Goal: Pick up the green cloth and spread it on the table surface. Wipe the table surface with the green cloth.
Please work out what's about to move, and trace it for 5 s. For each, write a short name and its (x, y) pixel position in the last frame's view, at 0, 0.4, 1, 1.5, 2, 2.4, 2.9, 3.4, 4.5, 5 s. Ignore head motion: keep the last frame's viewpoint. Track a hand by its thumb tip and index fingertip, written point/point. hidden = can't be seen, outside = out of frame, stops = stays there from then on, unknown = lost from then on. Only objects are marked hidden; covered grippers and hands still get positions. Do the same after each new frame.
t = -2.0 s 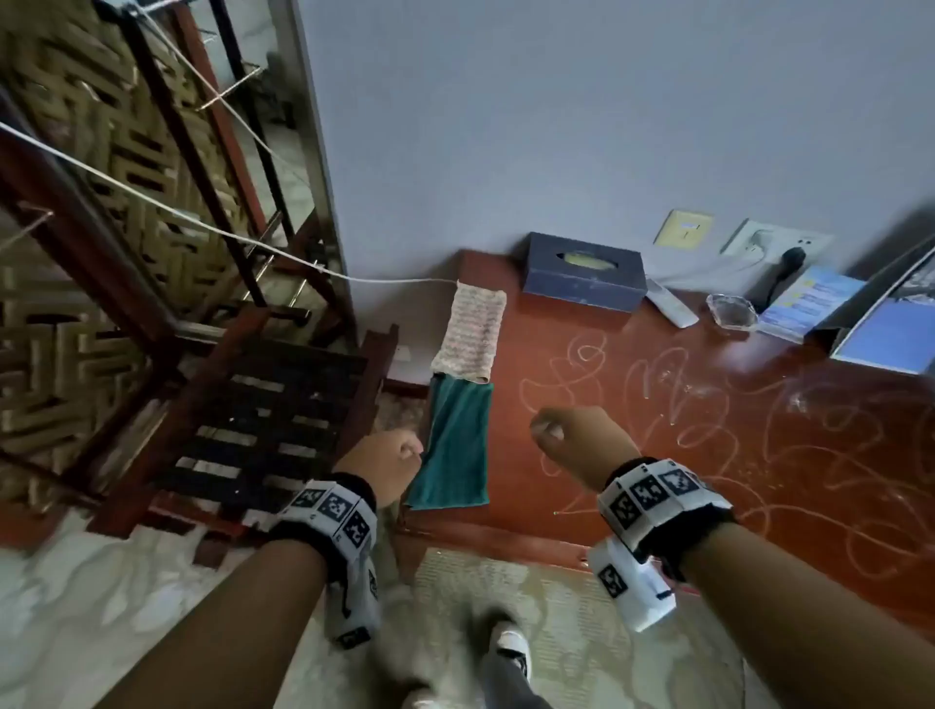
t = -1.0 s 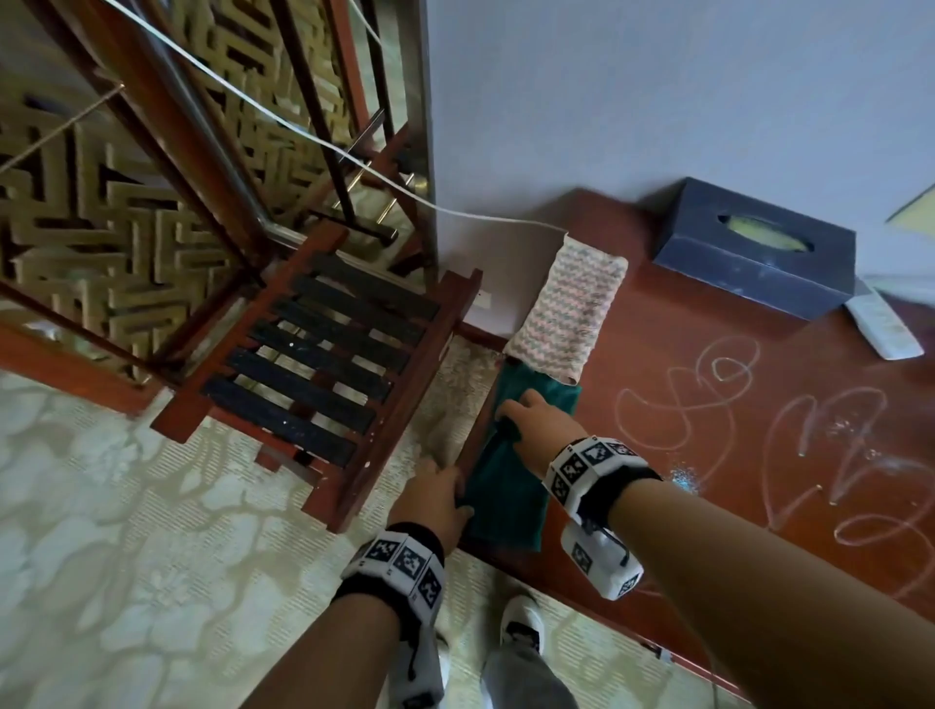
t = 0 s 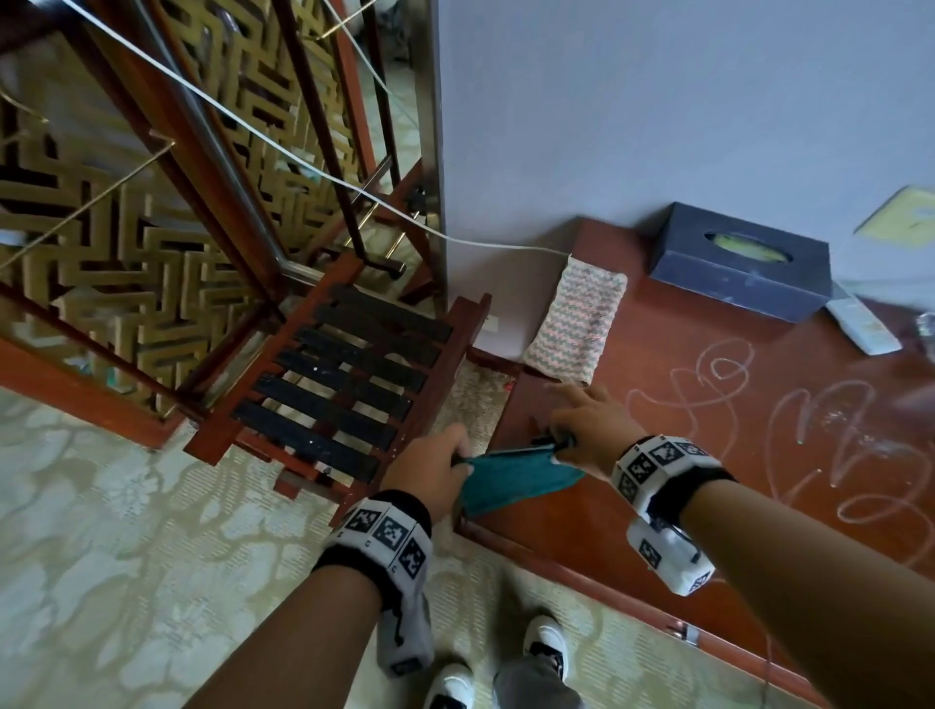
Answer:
green cloth: (514, 478) (554, 452) (731, 427) (896, 375) (898, 305) (870, 266) (798, 271) (741, 321) (706, 341) (708, 335)
left hand: (469, 461)/(464, 461) (494, 432)/(485, 430) (618, 378)/(626, 374) (752, 309)/(767, 310) (777, 240)/(782, 240) (771, 188)/(782, 185) (708, 238)/(711, 239) (651, 314)/(655, 316) (628, 367)/(638, 350) (632, 390)/(635, 347)
right hand: (551, 458)/(563, 446) (590, 439)/(597, 420) (789, 411)/(774, 406) outside outside outside (905, 284)/(883, 277) (814, 348)/(796, 350) (706, 339)/(720, 313) (654, 342)/(676, 316)

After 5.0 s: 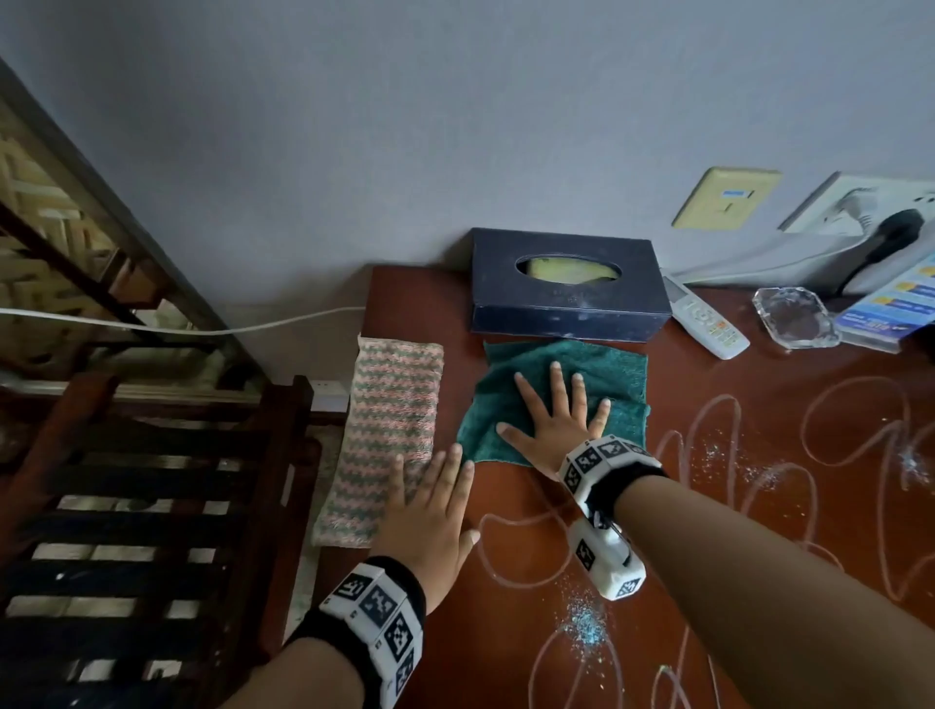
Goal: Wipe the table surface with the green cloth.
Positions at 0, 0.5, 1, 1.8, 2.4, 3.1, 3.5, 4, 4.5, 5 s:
green cloth: (555, 402) (554, 401) (562, 455) (539, 398) (539, 481) (537, 478) (530, 402) (542, 467) (551, 551) (559, 684)
left hand: (481, 523)/(470, 456) (480, 524)/(470, 462) (479, 536)/(467, 468) (458, 638)/(440, 566) (453, 615)/(433, 554) (455, 613)/(433, 564) (466, 642)/(443, 552) (459, 621)/(446, 555) (459, 624)/(444, 561) (454, 620)/(444, 550)
right hand: (496, 425)/(515, 376) (494, 423)/(512, 373) (494, 498)/(509, 440) (468, 412)/(496, 364) (466, 536)/(482, 463) (464, 509)/(476, 444) (460, 428)/(480, 376) (466, 508)/(486, 443) (472, 597)/(488, 522) outside/(491, 652)

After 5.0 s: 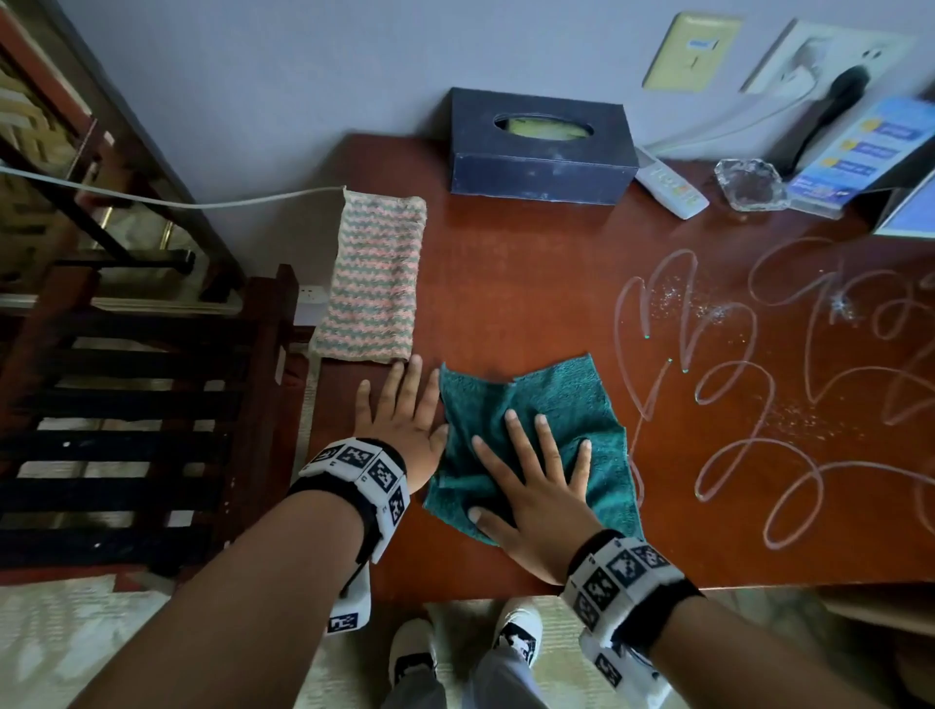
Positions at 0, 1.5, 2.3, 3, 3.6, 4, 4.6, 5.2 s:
green cloth: (532, 450) (529, 488) (578, 493) (628, 479) (634, 429) (621, 350) (609, 331) (599, 273)
left hand: (442, 419)/(431, 369) (444, 419)/(435, 369) (444, 417)/(433, 368) (519, 382)/(505, 333) (533, 378)/(514, 329) (534, 377)/(515, 329) (535, 376)/(520, 329) (544, 371)/(521, 329)
right hand: (469, 507)/(474, 435) (497, 538)/(492, 453) (527, 532)/(518, 477) (572, 501)/(575, 444) (598, 451)/(576, 415) (582, 359)/(566, 327) (573, 350)/(556, 307) (556, 288)/(551, 250)

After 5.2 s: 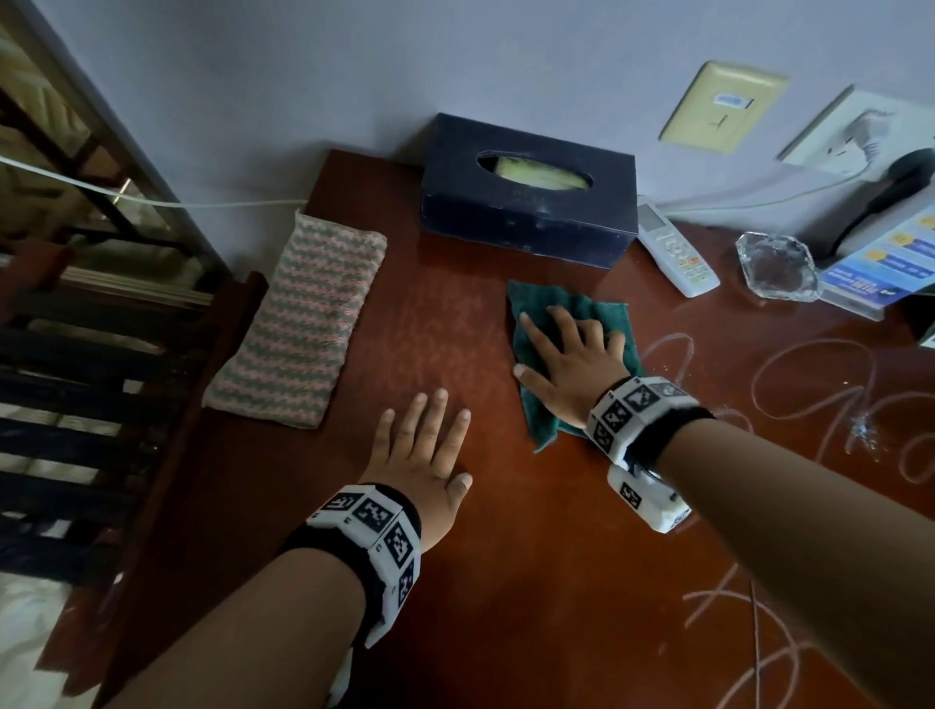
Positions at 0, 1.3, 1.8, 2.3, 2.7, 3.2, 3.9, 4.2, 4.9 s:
green cloth: (570, 351) (616, 354) (610, 442) (623, 369) (634, 427) (636, 505) (648, 656) (672, 688) (708, 675)
right hand: (516, 361)/(521, 313) (545, 351)/(573, 303) (531, 446)/(563, 383) (550, 348)/(590, 309) (552, 417)/(592, 366) (557, 501)/(597, 436) (589, 706)/(590, 603) (630, 675)/(642, 583) outside/(630, 646)

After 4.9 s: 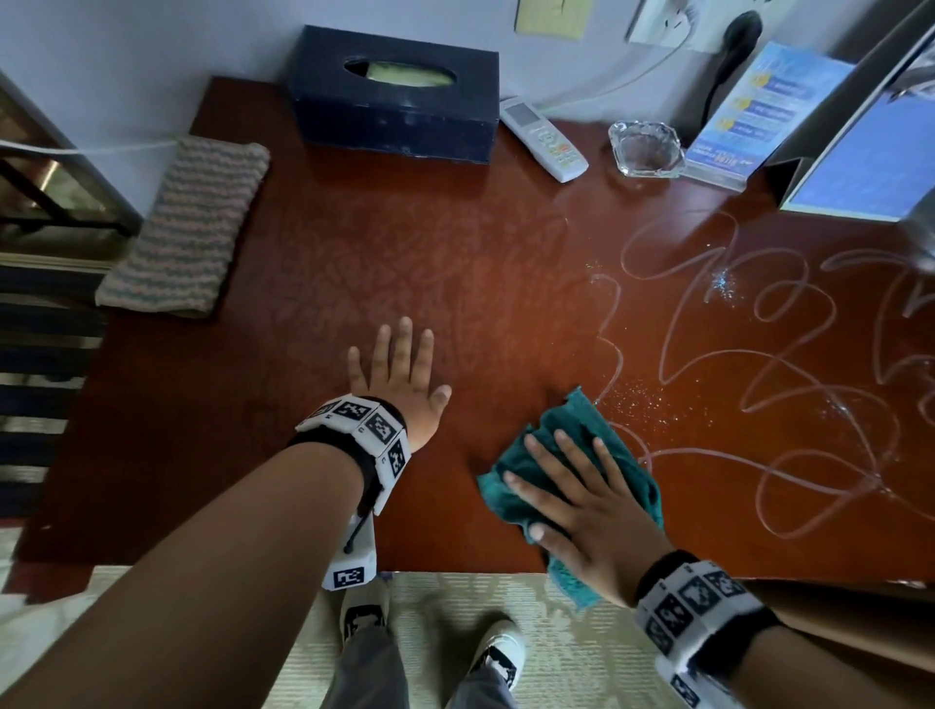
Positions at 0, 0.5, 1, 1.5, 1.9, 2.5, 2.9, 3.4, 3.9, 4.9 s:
green cloth: (571, 482) (585, 485) (580, 478) (575, 462) (573, 404) (569, 303) (556, 247) (584, 245) (592, 244) (627, 279)
left hand: (444, 380)/(422, 329) (444, 377)/(423, 329) (446, 374)/(426, 327) (450, 356)/(431, 315) (497, 318)/(483, 270) stops
right hand: (530, 522)/(511, 474) (551, 504)/(547, 445) (543, 504)/(537, 451) (542, 484)/(529, 436) (544, 428)/(524, 382) (535, 307)/(521, 272) (527, 241)/(535, 213) (582, 255)/(570, 214) (555, 245)/(552, 204) (582, 275)/(602, 235)

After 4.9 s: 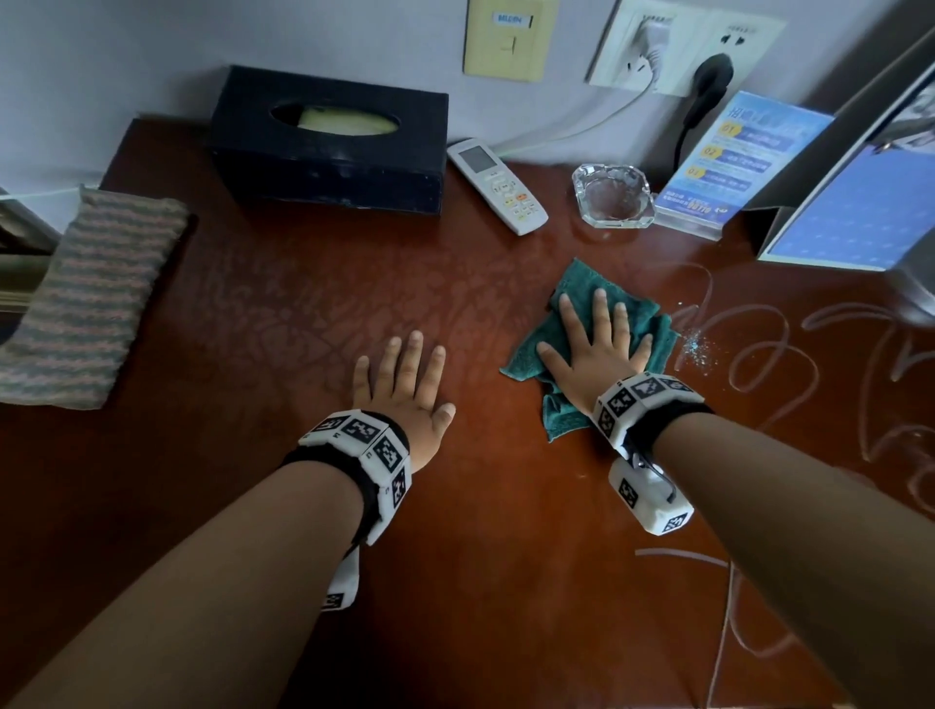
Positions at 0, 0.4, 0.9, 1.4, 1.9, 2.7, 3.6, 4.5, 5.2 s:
green cloth: (589, 345) (593, 382) (596, 420) (605, 474) (618, 578) (600, 613) (672, 603) (703, 592) (693, 526)
left hand: (447, 398)/(432, 345) (448, 397)/(434, 344) (446, 393)/(433, 341) (496, 444)/(474, 385) (522, 497)/(503, 435) (521, 495)/(504, 433) (521, 490)/(503, 434) (528, 486)/(509, 429) (600, 386)/(585, 335)
right hand: (539, 341)/(562, 295) (542, 373)/(568, 326) (540, 418)/(564, 363) (546, 475)/(565, 415) (567, 589)/(573, 513) (549, 628)/(541, 564) (632, 633)/(632, 563) (655, 612)/(659, 544) (658, 565)/(637, 503)

